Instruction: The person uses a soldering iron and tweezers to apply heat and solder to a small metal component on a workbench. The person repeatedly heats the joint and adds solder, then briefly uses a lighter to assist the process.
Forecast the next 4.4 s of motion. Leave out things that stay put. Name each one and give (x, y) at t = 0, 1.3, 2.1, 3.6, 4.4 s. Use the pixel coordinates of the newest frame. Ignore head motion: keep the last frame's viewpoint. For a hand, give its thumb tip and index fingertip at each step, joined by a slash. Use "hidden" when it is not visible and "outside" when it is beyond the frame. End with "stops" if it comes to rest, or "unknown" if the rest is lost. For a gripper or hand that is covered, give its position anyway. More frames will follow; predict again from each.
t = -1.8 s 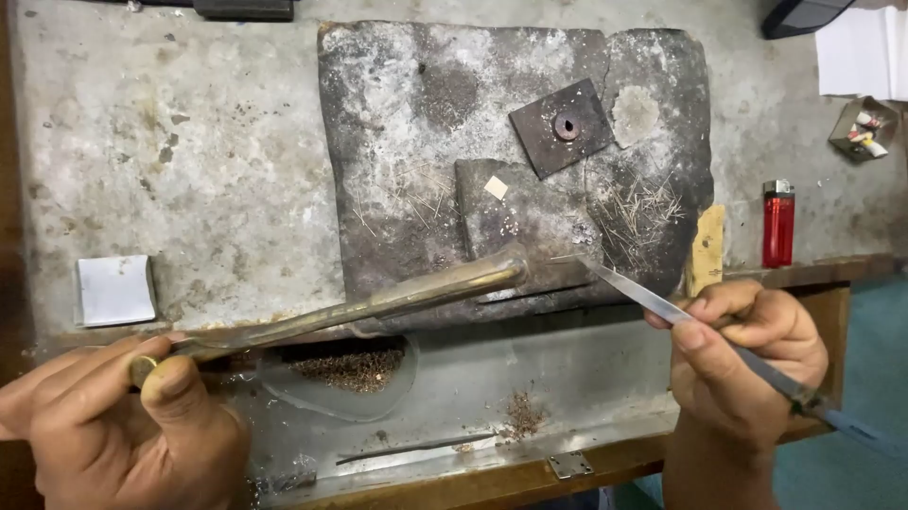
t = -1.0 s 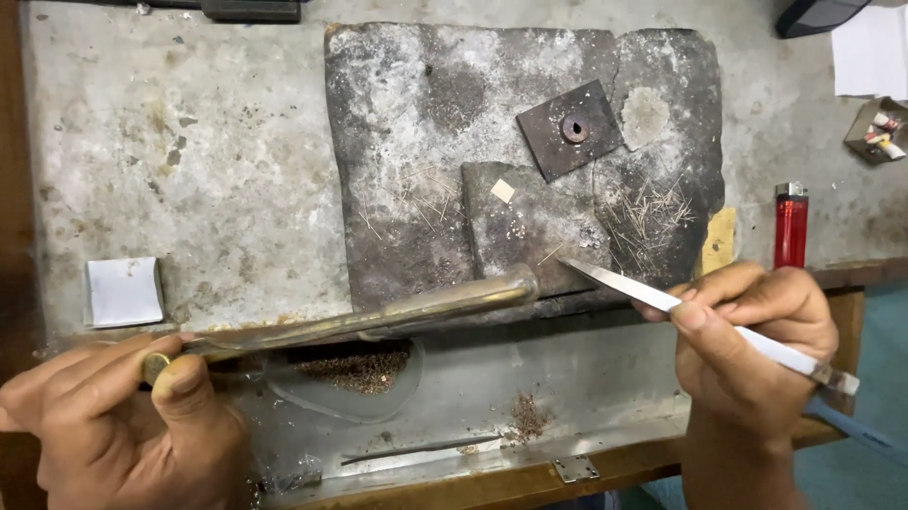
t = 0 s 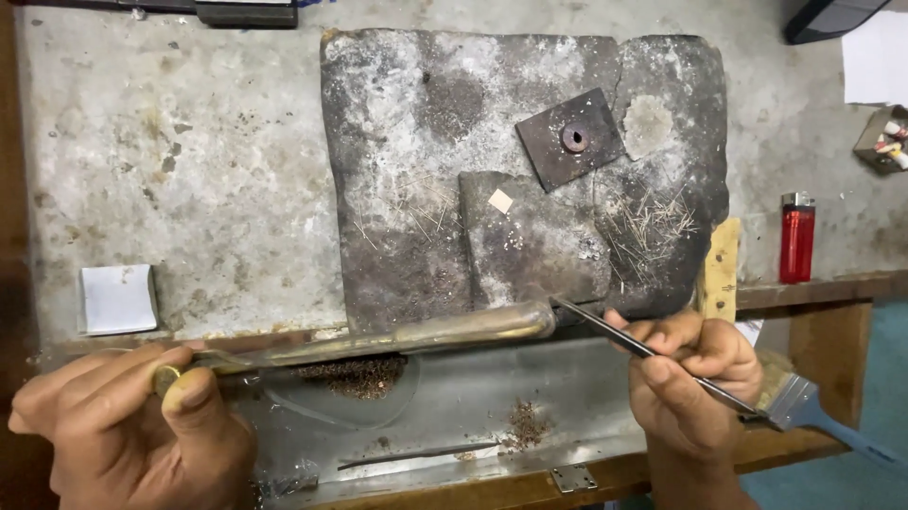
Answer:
brass soldering torch: (362, 344) (369, 331) (371, 338) (352, 330) (330, 334)
steel tweezers: (660, 360) (656, 340) (644, 359) (641, 355) (626, 449)
left hand: (197, 365)/(171, 361) (211, 355)/(180, 348) (215, 355)/(184, 352) (185, 360)/(163, 352) (146, 380)/(134, 373)
right hand: (657, 370)/(692, 372) (655, 343)/(683, 342) (633, 362)/(667, 369) (633, 363)/(666, 365) (599, 446)/(635, 461)

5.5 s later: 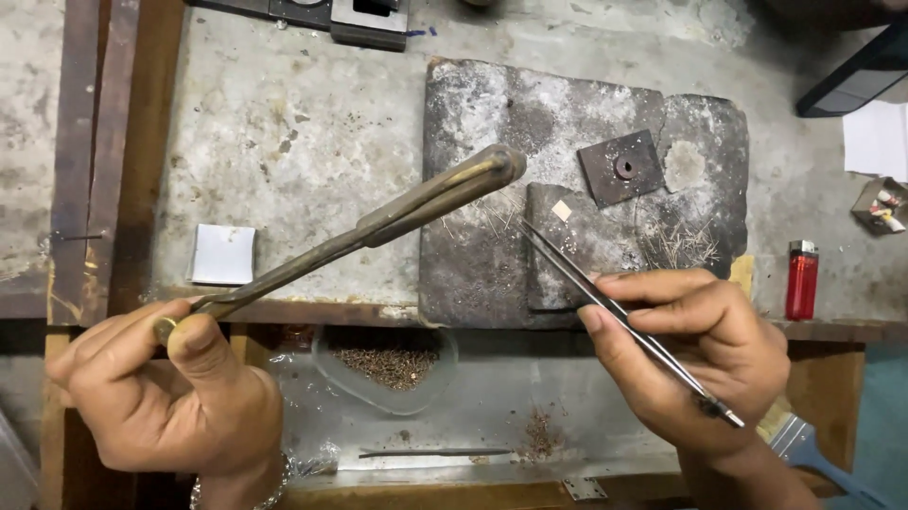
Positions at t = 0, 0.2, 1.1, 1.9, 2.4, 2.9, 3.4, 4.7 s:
brass soldering torch: (340, 242) (335, 243) (387, 281) (390, 281) (415, 297) (405, 289) (411, 284) (409, 309)
steel tweezers: (631, 323) (611, 325) (757, 325) (760, 292) (707, 327) (774, 346) (852, 368) (751, 439)
red lighter: (802, 282) (802, 282) (802, 282) (802, 282) (802, 282) (802, 282) (827, 304) (724, 340)
short thin metal wire: hidden (493, 224) (587, 260) (589, 270) stops
left hand: (191, 318)/(171, 312) (190, 318)/(167, 321) (256, 322)/(230, 315) (255, 299)/(234, 309) (297, 294)/(269, 299) (283, 300)/(255, 310) (276, 313)/(255, 319) (260, 347)/(232, 342)
right hand: (586, 310)/(631, 329) (568, 314)/(619, 332) (724, 348)/(772, 323) (713, 292)/(754, 291) (702, 330)/(735, 329) unknown

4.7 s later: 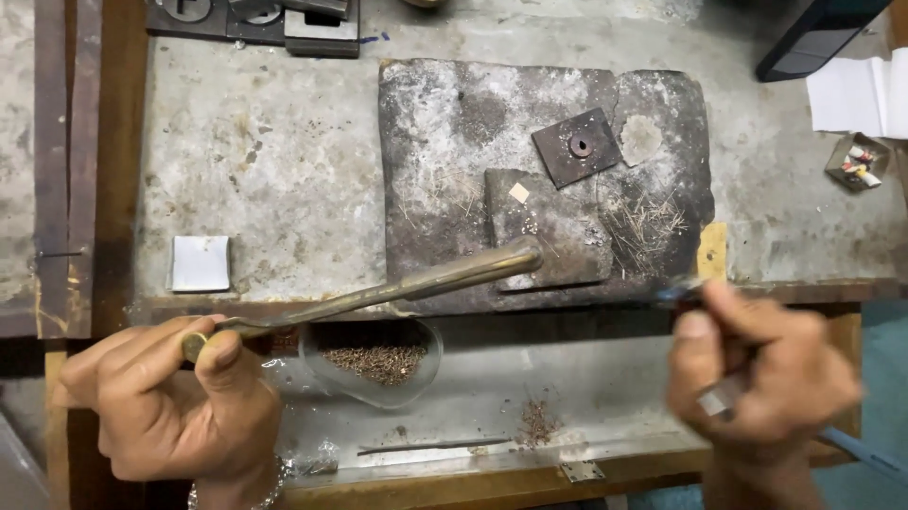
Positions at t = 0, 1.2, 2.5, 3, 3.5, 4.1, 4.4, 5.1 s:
brass soldering torch: (369, 296) (374, 310) (390, 309) (406, 311) stops
steel tweezers: (719, 398) (696, 338) (660, 314) stops
red lighter: (690, 305) (775, 239) stops
left hand: (220, 337)/(199, 337) (240, 332)/(225, 343) (265, 324)/(247, 333) (274, 324)/(256, 328) stops
right hand: (700, 303)/(724, 283) (648, 329)/(701, 330) (653, 319)/(682, 314) stops

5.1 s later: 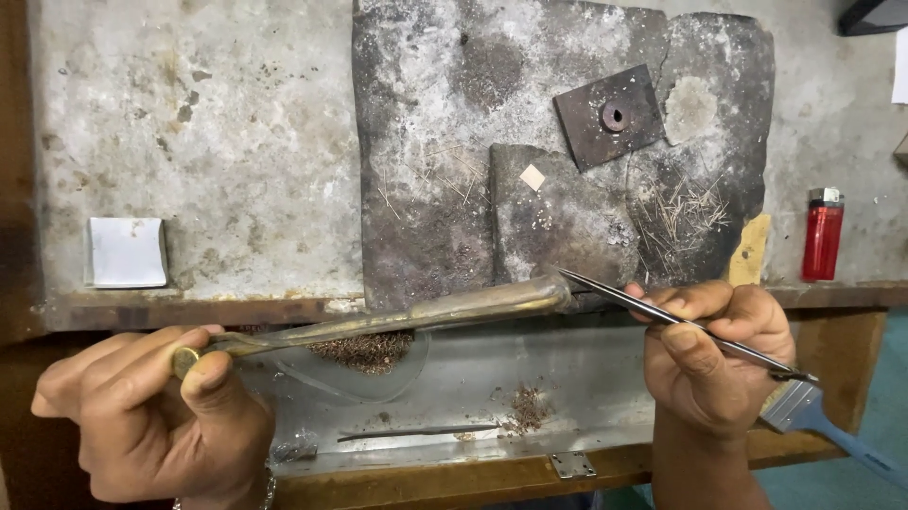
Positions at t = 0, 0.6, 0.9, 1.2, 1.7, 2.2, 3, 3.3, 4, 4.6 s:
brass soldering torch: (380, 324) (348, 311) (343, 317) (343, 321) (362, 317) (357, 314) (359, 314) (360, 312) (365, 291) (337, 297)
steel tweezers: (687, 326) (689, 324) (663, 411) (645, 432) (738, 339) (727, 314) (696, 358) (714, 353) (728, 371) (688, 304)
short thin metal wire: hidden (548, 279) (534, 358) hidden hidden hidden hidden hidden hidden hidden
left hand: (206, 356)/(188, 345) (170, 355)/(164, 354) (169, 363)/(154, 356) (163, 369)/(154, 367) (192, 347)/(188, 351) (195, 345)/(195, 342) (194, 347)/(181, 341) (194, 345)/(185, 344) (209, 331)/(191, 344) (172, 339)/(158, 339)
right hand: (682, 336)/(717, 329) (689, 336)/(722, 329) (631, 405)/(666, 413) (615, 425)/(644, 435) (744, 340)/(788, 342) (732, 312)/(771, 314) (677, 364)/(745, 364) (689, 354)/(760, 361) (693, 360)/(780, 385) (665, 297)/(739, 308)

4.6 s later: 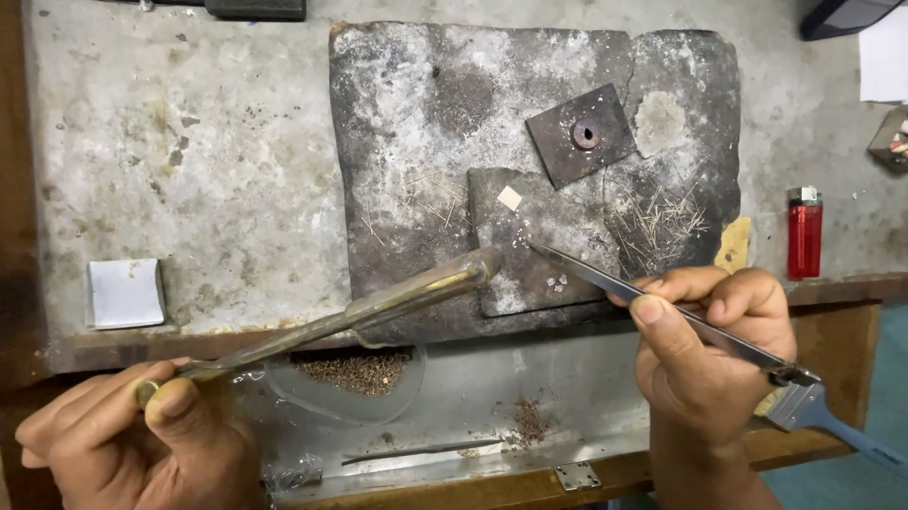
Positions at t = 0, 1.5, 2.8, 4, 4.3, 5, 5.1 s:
brass soldering torch: (329, 324) (328, 327) (363, 331) (362, 335) (362, 334) (360, 332) (350, 332)
steel tweezers: (671, 312) (659, 331) (706, 398) (657, 335) stops
left hand: (170, 377)/(157, 377) (167, 373)/(157, 375) (210, 374)/(189, 381) (205, 377)/(181, 377) (200, 377)/(180, 375) (199, 377)/(181, 377) (186, 386)/(175, 380)
right hand: (648, 306)/(720, 313) (650, 335)/(712, 337) (673, 397)/(744, 414) (640, 336)/(691, 340) (641, 336)/(692, 340) (642, 338)/(692, 338) (653, 344)/(698, 343)

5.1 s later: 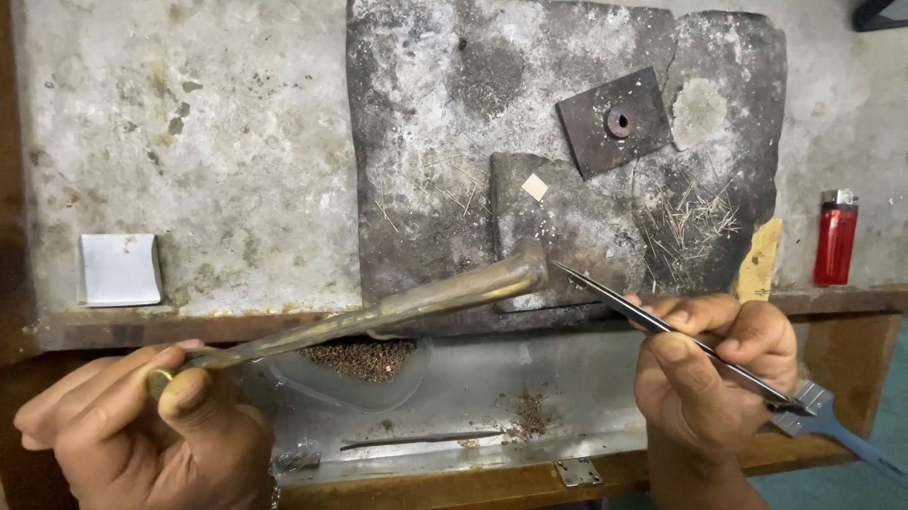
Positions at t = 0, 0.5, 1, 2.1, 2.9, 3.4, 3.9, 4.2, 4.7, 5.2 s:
brass soldering torch: (357, 322) (422, 339) (403, 337) (418, 336) (421, 335) (422, 332) (423, 331) (421, 332) (378, 327) (369, 327)
steel tweezers: (678, 339) (710, 356) (698, 355) (712, 367) (711, 367) (711, 366) (711, 367) (710, 366) (697, 359) (682, 363)
left hand: (183, 373)/(172, 366) (256, 366)/(232, 353) (235, 358)/(218, 359) (253, 359)/(227, 352) (256, 355)/(229, 351) (257, 353)/(235, 348) (260, 354)/(236, 348) (259, 356)/(231, 348) (217, 357)/(211, 354) (211, 354)/(205, 352)
right hand: (674, 347)/(725, 350) (708, 370)/(756, 380) (692, 369)/(744, 381) (692, 374)/(741, 382) (691, 376)/(739, 380) (690, 374)/(739, 380) (689, 375)/(738, 381) (690, 375)/(740, 380) (691, 375)/(740, 379) (680, 385)/(731, 386)

